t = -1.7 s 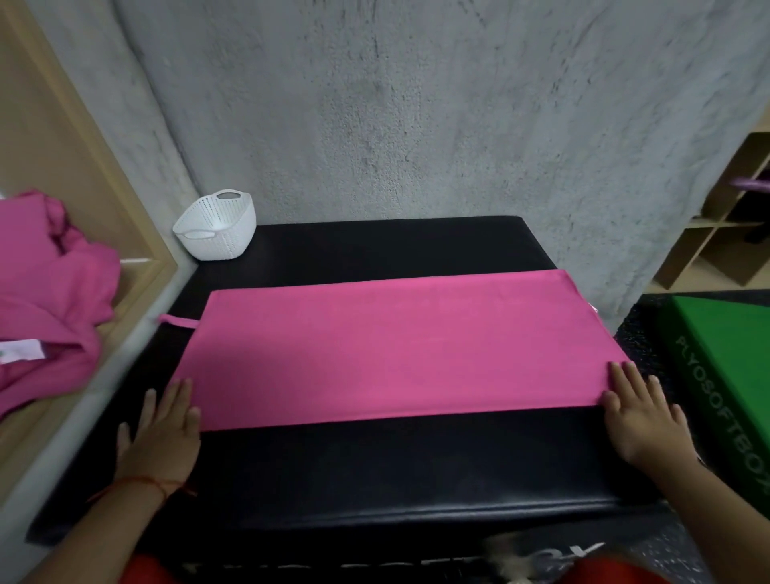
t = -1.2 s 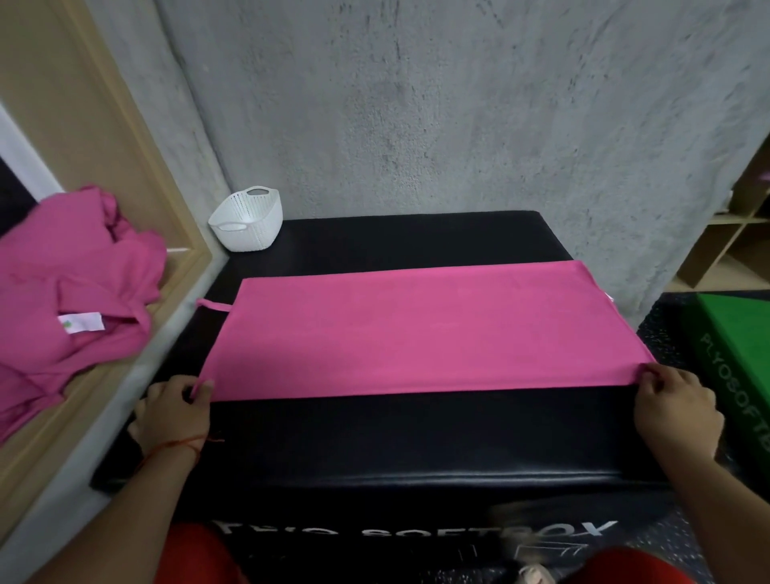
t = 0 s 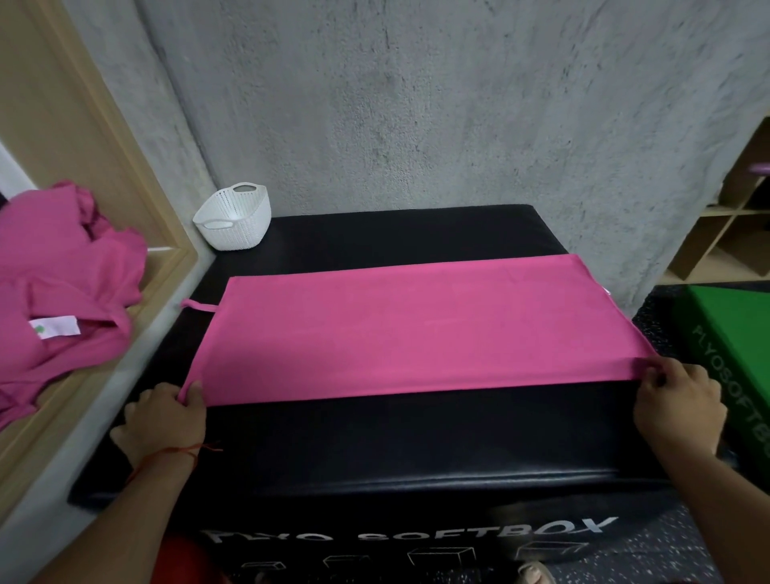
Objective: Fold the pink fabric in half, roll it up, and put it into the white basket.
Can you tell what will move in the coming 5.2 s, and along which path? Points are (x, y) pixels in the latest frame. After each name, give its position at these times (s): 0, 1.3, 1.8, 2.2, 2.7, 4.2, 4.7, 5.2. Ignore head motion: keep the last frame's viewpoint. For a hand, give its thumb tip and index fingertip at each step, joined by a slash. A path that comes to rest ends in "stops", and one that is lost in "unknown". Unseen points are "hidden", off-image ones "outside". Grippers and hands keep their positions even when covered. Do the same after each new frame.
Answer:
pink fabric towel with loop: (411, 326) (415, 328) (417, 344) (414, 355) (414, 330) (408, 336) stops
left hand: (193, 390)/(175, 406) (187, 394)/(188, 391) (154, 414)/(158, 405) (130, 374)/(134, 376) (181, 298)/(192, 313) (221, 302)/(223, 309) (253, 295)/(252, 302) (373, 304)/(376, 291)
right hand: (658, 375)/(657, 373) (670, 380)/(662, 368) (717, 398)/(702, 388) (733, 358)/(717, 350) (641, 281)/(637, 279) (602, 292)/(606, 295) (603, 297)/(607, 295) (405, 328)/(396, 313)

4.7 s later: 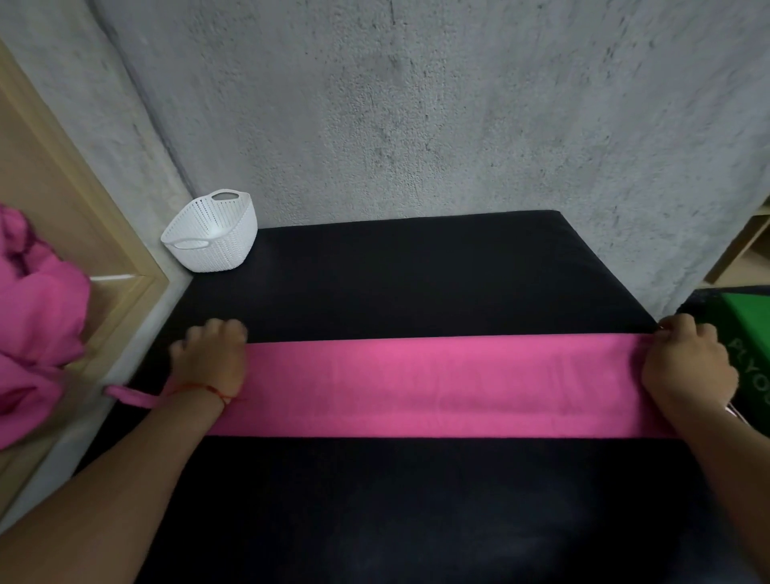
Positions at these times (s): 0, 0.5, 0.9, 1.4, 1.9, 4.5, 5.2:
pink fabric towel with loop: (431, 388) (428, 388) (428, 388) (428, 388) (427, 391) outside (432, 459)
left hand: (232, 338)/(231, 344) (381, 349)/(384, 331) (299, 368)/(305, 340) (244, 365)/(249, 350) (282, 352)/(250, 364) (23, 466)/(53, 464) (219, 379)/(204, 409)
right hand: (672, 339)/(675, 336) (423, 385)/(409, 359) (540, 381)/(541, 337) (600, 357)/(621, 335) (585, 349)/(611, 360) outside (643, 365)/(671, 397)

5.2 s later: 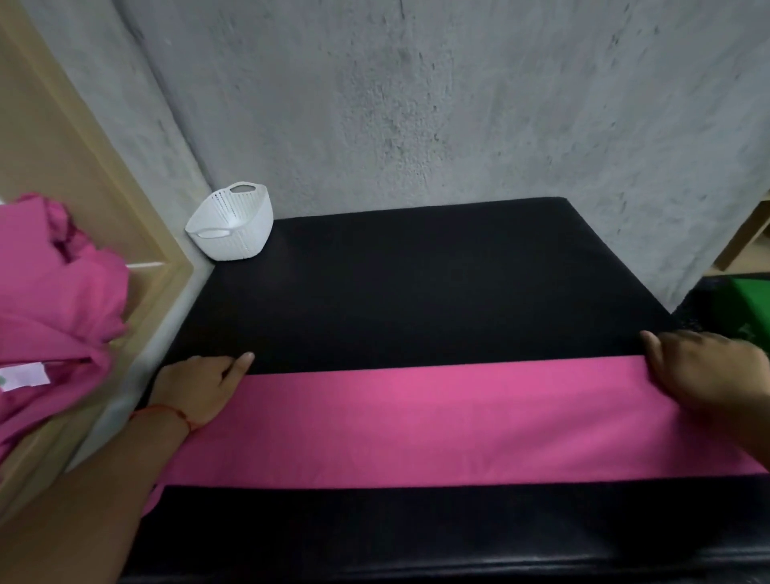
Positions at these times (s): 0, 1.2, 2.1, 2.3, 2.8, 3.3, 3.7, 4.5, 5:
pink fabric towel with loop: (443, 425) (448, 425) (448, 425) (448, 425) (448, 425) (460, 426) (497, 427) (527, 420) (450, 361)
left hand: (247, 354)/(233, 383) (183, 440)/(191, 400) (256, 407)/(226, 378) (254, 401)/(222, 377) (245, 401)/(194, 377) (201, 420)/(181, 432) (363, 375)/(346, 353) (355, 439)/(338, 430) (390, 295)/(356, 277)
right hand: (641, 339)/(668, 369) (664, 419)/(671, 366) (655, 387)/(676, 351) (655, 384)/(676, 349) (658, 389)/(680, 351) (657, 385)/(678, 349) (658, 386)/(679, 352) (660, 389)/(681, 365) (558, 419)/(564, 407)

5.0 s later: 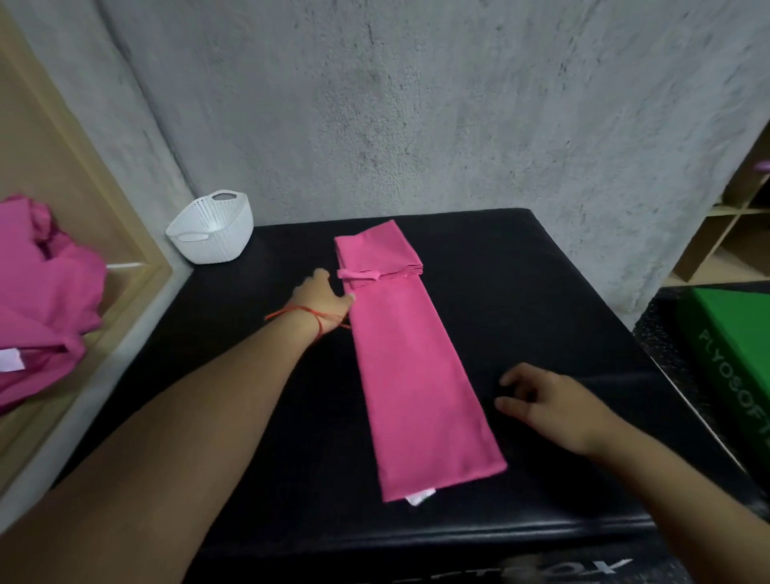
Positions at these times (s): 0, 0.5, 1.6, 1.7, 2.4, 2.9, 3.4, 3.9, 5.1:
pink fabric towel with loop: (411, 355) (399, 345) (392, 350) (390, 348) (388, 341) stops
left hand: (354, 292)/(324, 276) (360, 369)/(353, 352) (359, 497)/(380, 468) (358, 481)/(373, 458) (367, 457)/(369, 438) (364, 452)/(366, 445) (352, 446)/(357, 446) (351, 457)/(367, 451) (356, 452)/(366, 437)
right hand: (501, 402)/(507, 392) (445, 411)/(455, 370) (446, 487)/(431, 459) (441, 488)/(430, 460) (430, 485)/(421, 438) (439, 457)/(432, 438) (440, 439)/(437, 439) (450, 453)/(428, 448) (447, 441)/(433, 428)

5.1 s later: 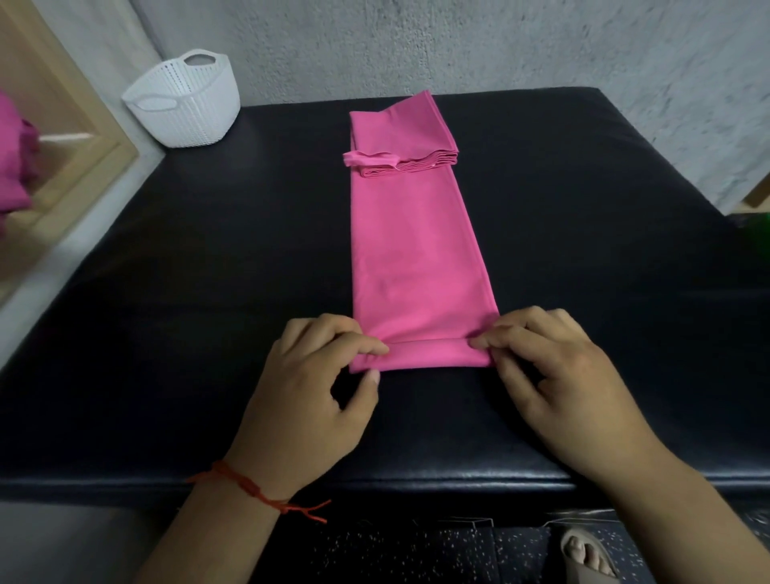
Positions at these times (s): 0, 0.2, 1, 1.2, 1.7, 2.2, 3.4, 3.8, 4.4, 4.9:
pink fabric towel with loop: (413, 238) (413, 236) (414, 240) (415, 237) (418, 242) (416, 240) (415, 254) (415, 254) (415, 248) (418, 258)
left hand: (370, 371)/(383, 354) (373, 360)/(379, 341) (355, 363)/(376, 342) (368, 364)/(376, 333) (360, 345)/(362, 341) (355, 365)/(371, 329) (352, 330)/(356, 343) (363, 376)/(380, 358) (369, 351)/(371, 323) (360, 346)/(373, 339)
right hand: (494, 363)/(476, 345) (483, 367)/(474, 339) (510, 354)/(486, 341) (492, 366)/(480, 334) (496, 341)/(498, 337) (491, 353)/(492, 328) (494, 329)/(500, 339) (493, 347)/(492, 335) (478, 352)/(487, 317) (484, 340)/(487, 334)

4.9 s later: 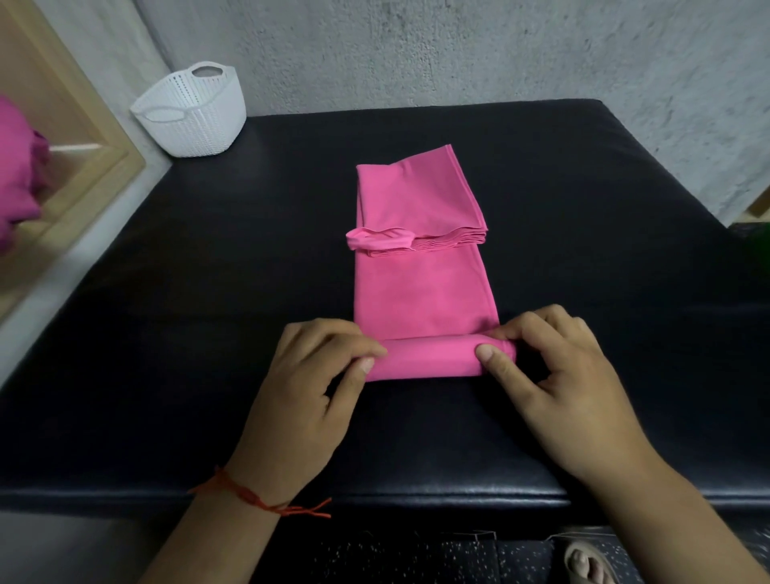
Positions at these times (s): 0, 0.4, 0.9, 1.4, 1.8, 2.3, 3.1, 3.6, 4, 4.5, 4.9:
pink fabric towel with loop: (421, 272) (421, 268) (422, 267) (425, 286) (425, 285) (425, 278) (435, 306) (434, 300) (434, 306) (442, 307) (442, 306)
left hand: (364, 359)/(376, 352) (364, 372)/(365, 327) (367, 368)/(361, 326) (366, 360)/(371, 344) (364, 371)/(380, 354) (368, 374)/(362, 324) (367, 352)/(375, 345) (380, 381)/(380, 334) (350, 340)/(354, 323) (436, 326)/(443, 294) (437, 305)/(443, 287)
right hand: (487, 355)/(490, 348) (492, 353)/(497, 337) (480, 361)/(483, 317) (489, 348)/(489, 339) (489, 352)/(499, 339) (477, 372)/(486, 323) (480, 366)/(490, 352) (481, 363)/(485, 339) (471, 372)/(482, 340) (474, 373)/(487, 343) (478, 373)/(488, 343)

